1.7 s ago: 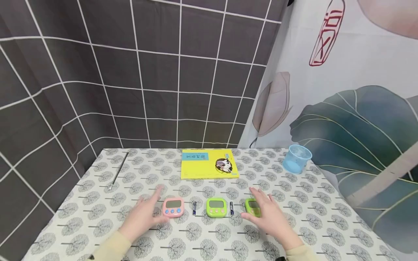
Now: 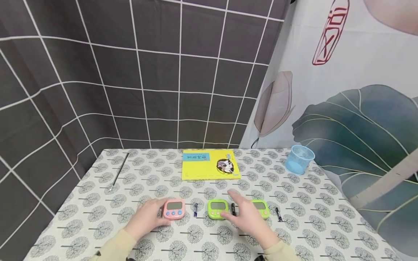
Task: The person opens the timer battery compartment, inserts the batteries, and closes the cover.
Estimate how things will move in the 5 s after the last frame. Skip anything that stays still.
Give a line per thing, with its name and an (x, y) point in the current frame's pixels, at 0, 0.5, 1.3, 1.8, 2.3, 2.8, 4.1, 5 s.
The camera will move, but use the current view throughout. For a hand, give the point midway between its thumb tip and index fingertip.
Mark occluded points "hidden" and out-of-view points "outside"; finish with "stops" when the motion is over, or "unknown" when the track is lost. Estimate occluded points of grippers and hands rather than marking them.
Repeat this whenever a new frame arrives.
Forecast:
right hand: (227, 203) (221, 206) (211, 210) (205, 210) (201, 209) (198, 209) (190, 211) (184, 213)

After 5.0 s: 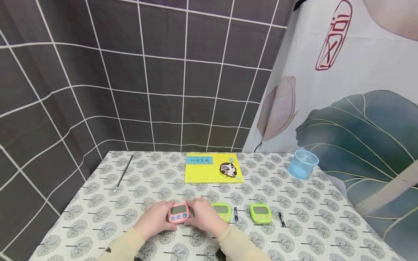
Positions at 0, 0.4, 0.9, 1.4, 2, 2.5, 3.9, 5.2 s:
pink digital timer: (179, 212) (180, 212) (180, 213) (180, 208) (181, 208) (182, 208) (186, 209) (187, 209)
left hand: (178, 217) (179, 216) (181, 217) (180, 210) (181, 208) (182, 207) (185, 203) (188, 206)
right hand: (187, 216) (187, 216) (188, 217) (187, 209) (189, 205) (191, 206) (192, 206) (190, 213)

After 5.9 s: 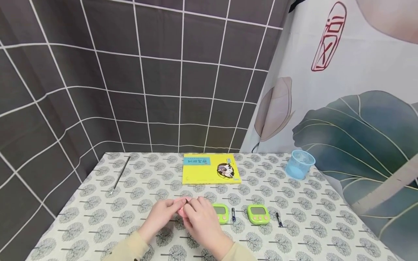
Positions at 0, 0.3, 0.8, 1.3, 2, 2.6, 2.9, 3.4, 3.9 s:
pink digital timer: (184, 207) (185, 206) (185, 204) (184, 202) (184, 209) (185, 219) (185, 217) stops
pink battery cover: hidden hidden hidden hidden (190, 206) (193, 219) (192, 217) stops
left hand: (186, 207) (188, 206) (188, 205) (186, 202) (184, 207) (188, 218) (188, 213) stops
right hand: (185, 216) (185, 216) (185, 218) (184, 219) (192, 205) (192, 218) (191, 216) stops

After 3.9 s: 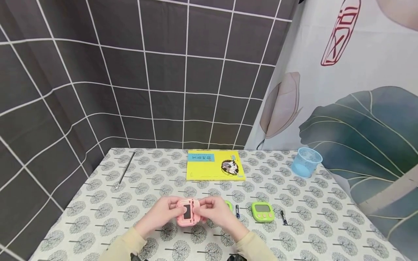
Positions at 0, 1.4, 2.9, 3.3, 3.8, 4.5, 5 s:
pink battery cover: (197, 212) (201, 222) (198, 243) stops
right hand: (196, 211) (200, 215) (200, 235) (199, 220) (203, 211) (201, 214) (200, 210)

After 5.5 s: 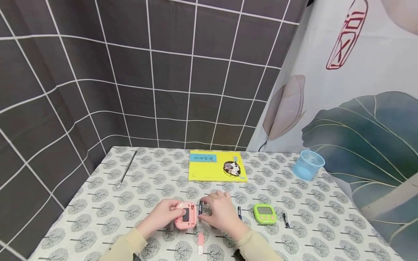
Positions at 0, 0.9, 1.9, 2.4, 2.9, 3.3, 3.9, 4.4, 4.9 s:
dark AAA battery: (201, 208) (196, 212) (193, 218) (194, 219) (194, 217) (194, 221) (194, 220) stops
right hand: (201, 210) (197, 215) (193, 220) (193, 220) (194, 214) (192, 222) (193, 221) stops

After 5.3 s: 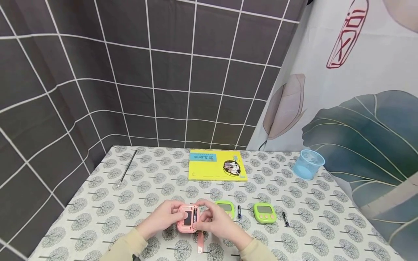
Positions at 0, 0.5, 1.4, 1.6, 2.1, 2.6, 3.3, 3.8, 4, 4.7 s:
pink battery cover: (201, 242) (201, 242) (201, 242) (201, 242) (200, 242) (200, 242) (202, 234) (202, 225) (200, 224) (200, 221)
right hand: (195, 218) (196, 219) (203, 244) (202, 244) (202, 245) (201, 244) (203, 231) (203, 222) (202, 221) (202, 216)

